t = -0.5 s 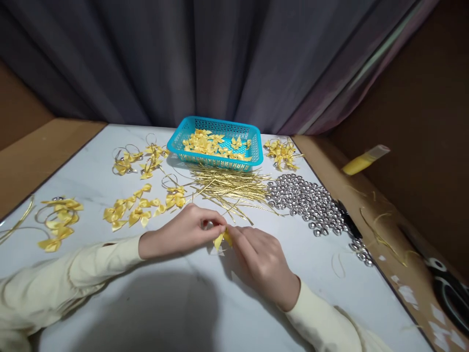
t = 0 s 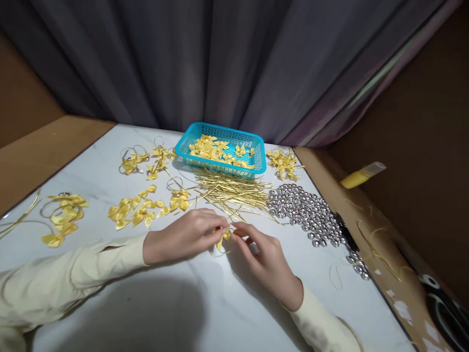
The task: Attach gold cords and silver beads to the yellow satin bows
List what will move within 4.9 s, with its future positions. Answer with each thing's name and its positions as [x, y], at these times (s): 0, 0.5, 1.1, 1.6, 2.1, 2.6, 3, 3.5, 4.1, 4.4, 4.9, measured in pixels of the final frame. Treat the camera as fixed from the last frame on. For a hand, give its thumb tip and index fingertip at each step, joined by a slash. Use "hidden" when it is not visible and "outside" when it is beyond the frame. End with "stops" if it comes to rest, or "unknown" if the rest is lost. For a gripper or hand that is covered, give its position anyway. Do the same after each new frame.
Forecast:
yellow satin bow with gold cord and silver bead: [224, 238] [224, 241] [226, 241] [229, 238] [229, 239] [227, 235] [226, 241] [224, 240] [224, 243] [224, 243] [223, 248]
left hand: [225, 229]/[231, 236] [226, 229]/[230, 235] [228, 233]/[232, 237] [227, 229]/[229, 224] [225, 233]/[228, 234] [224, 234]/[223, 230] [221, 234]/[226, 237] [220, 234]/[225, 239] [219, 235]/[230, 234] [219, 233]/[226, 228] [217, 242]/[219, 243]
right hand: [237, 239]/[230, 231] [238, 241]/[234, 238] [237, 237]/[230, 236] [235, 237]/[233, 247] [236, 237]/[229, 242] [236, 238]/[227, 244] [235, 238]/[224, 243] stops

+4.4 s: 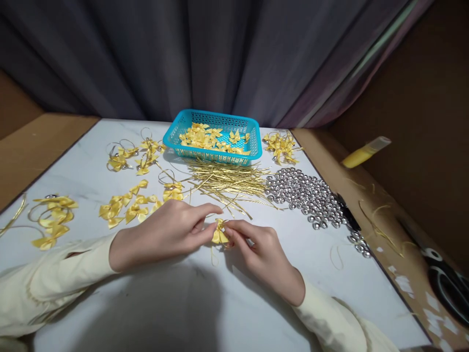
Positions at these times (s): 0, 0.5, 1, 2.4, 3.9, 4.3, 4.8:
left hand: [213, 224]/[221, 218] [212, 233]/[215, 234] [214, 231]/[217, 233] [211, 219]/[205, 230] [217, 232]/[211, 242] [211, 234]/[202, 244] [214, 232]/[216, 240]
right hand: [230, 231]/[219, 233] [229, 233]/[217, 234] [227, 235]/[216, 233] [236, 233]/[226, 223] [226, 231]/[222, 237] stops

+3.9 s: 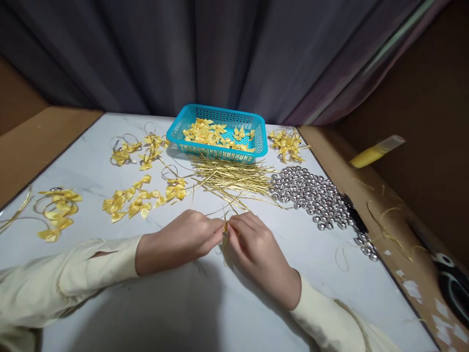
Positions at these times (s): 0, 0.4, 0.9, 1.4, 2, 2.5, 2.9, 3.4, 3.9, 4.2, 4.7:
yellow satin bow with gold cord and silver bead: [226, 228] [224, 234] [226, 235] [229, 244] [229, 248] [227, 243] [225, 242] [227, 238] [228, 237] [221, 236] [223, 236]
left hand: [220, 230]/[213, 240] [214, 232]/[205, 242] [217, 230]/[219, 238] [216, 240]/[220, 247] [217, 240]/[219, 246] [217, 234]/[219, 242] [216, 231]/[218, 238] [216, 227]/[219, 235] [217, 229]/[220, 238] [214, 227]/[217, 234] [217, 227]/[220, 232]
right hand: [230, 229]/[225, 235] [229, 233]/[223, 234] [232, 225]/[225, 233] [230, 216]/[230, 229] [233, 221]/[229, 217] [234, 231]/[231, 234] [239, 236]/[236, 242] [238, 239]/[236, 250] [239, 239]/[233, 248] [237, 235]/[232, 244] [235, 233]/[232, 226]

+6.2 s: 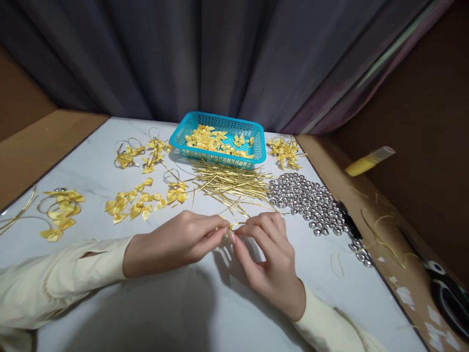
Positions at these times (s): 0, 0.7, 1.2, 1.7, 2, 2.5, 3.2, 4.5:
yellow satin bow with gold cord and silver bead: [229, 233] [227, 237] [231, 233] [225, 231] [220, 234] [226, 232] [224, 227] [224, 217]
left hand: [222, 230]/[227, 235] [222, 232]/[226, 239] [222, 234]/[225, 240] [222, 227]/[225, 232] [233, 228]/[222, 236] [232, 222]/[222, 234] [227, 215]/[216, 227] [231, 228]/[215, 246]
right hand: [238, 235]/[238, 240] [235, 230]/[230, 239] [236, 225]/[232, 239] [235, 217]/[236, 231] [232, 222]/[232, 235] [230, 222]/[232, 233] [232, 221]/[231, 231] [232, 228]/[225, 232]

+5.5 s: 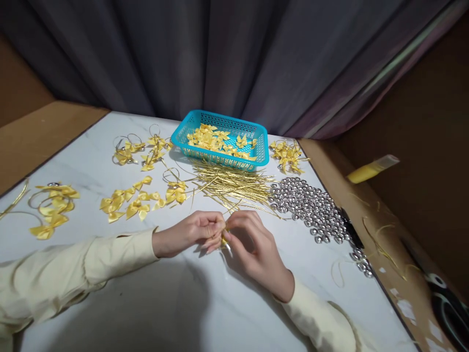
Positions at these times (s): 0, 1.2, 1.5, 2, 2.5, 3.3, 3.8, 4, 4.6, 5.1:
yellow satin bow with gold cord and silver bead: [224, 236] [229, 230] [227, 225] [222, 220] [225, 224] [222, 220] [222, 215] [218, 211] [229, 224] [227, 226]
left hand: [228, 225]/[216, 237] [222, 218]/[209, 228] [220, 216]/[208, 222] [228, 265]/[215, 275] [226, 225]/[227, 218] [224, 220]/[221, 221] [226, 210]/[226, 215] [224, 194]/[229, 208] [231, 220]/[227, 234] [231, 226]/[238, 238]
right hand: [230, 234]/[227, 232] [239, 233]/[228, 240] [239, 225]/[232, 227] [233, 223]/[229, 216] [230, 225]/[227, 215] [238, 227]/[236, 216] [243, 220]/[244, 218] [244, 215]/[243, 212] [230, 233]/[233, 234] [230, 232]/[232, 238]

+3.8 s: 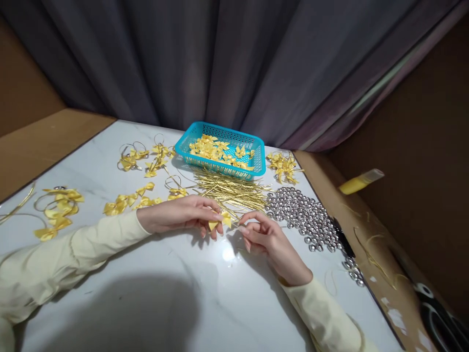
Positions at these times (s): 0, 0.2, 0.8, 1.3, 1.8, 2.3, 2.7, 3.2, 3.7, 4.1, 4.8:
yellow satin bow with gold cord and silver bead: [221, 221] [217, 217] [227, 229] [225, 231] [229, 232] [229, 233] [229, 238] [231, 231] [231, 233] [227, 237] [227, 237]
left hand: [225, 216]/[225, 222] [223, 201]/[228, 215] [229, 226]/[226, 238] [229, 231]/[235, 243] [229, 232]/[239, 232] [226, 235]/[237, 229] [224, 242]/[233, 243] [223, 234]/[236, 227] [224, 235]/[235, 232] [224, 238]/[233, 237] [223, 238]/[229, 239]
right hand: [241, 226]/[241, 224] [242, 222]/[241, 219] [228, 239]/[231, 240] [228, 237]/[230, 243] [228, 235]/[228, 237] [227, 238]/[220, 242] [230, 245]/[228, 257] [238, 249]/[238, 258] [243, 229]/[238, 233] [230, 245]/[229, 248] [236, 240]/[233, 248]

